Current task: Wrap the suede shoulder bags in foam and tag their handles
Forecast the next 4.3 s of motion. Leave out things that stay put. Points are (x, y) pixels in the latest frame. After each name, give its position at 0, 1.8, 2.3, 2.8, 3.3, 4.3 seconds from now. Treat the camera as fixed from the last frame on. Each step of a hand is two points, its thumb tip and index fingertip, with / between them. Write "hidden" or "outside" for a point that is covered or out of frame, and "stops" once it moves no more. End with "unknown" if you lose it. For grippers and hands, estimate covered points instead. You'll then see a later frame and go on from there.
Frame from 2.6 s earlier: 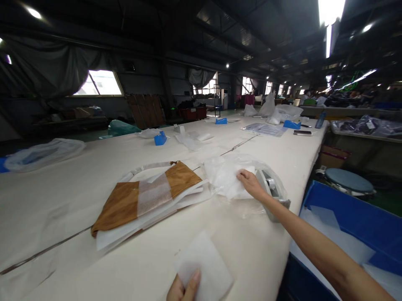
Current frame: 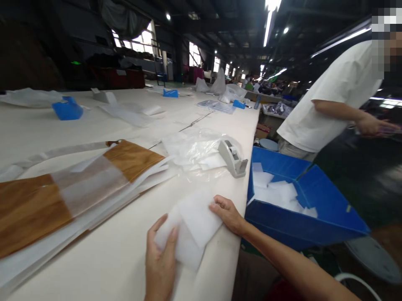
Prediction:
white foam sheets: (179, 241) hidden (179, 245) (176, 252) (183, 234) (179, 247)
white foam square: (201, 216) (195, 210) (201, 217) (196, 226) (197, 231) (187, 244)
right hand: (211, 207)/(215, 211) (205, 207)/(209, 210) (208, 208)/(211, 212) (206, 220)/(208, 219) (208, 225)/(208, 216) (189, 232)/(181, 240)

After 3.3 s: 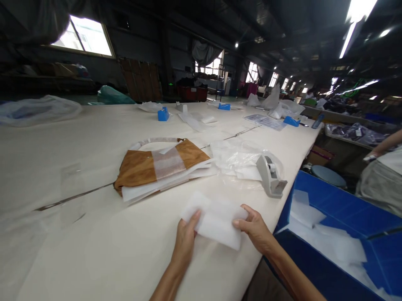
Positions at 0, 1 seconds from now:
white foam sheets: (212, 219) (208, 227)
white foam square: (223, 222) (214, 228)
left hand: (199, 211)/(201, 206) (210, 216)/(208, 220)
right hand: (233, 220)/(235, 215) (217, 219)/(210, 222)

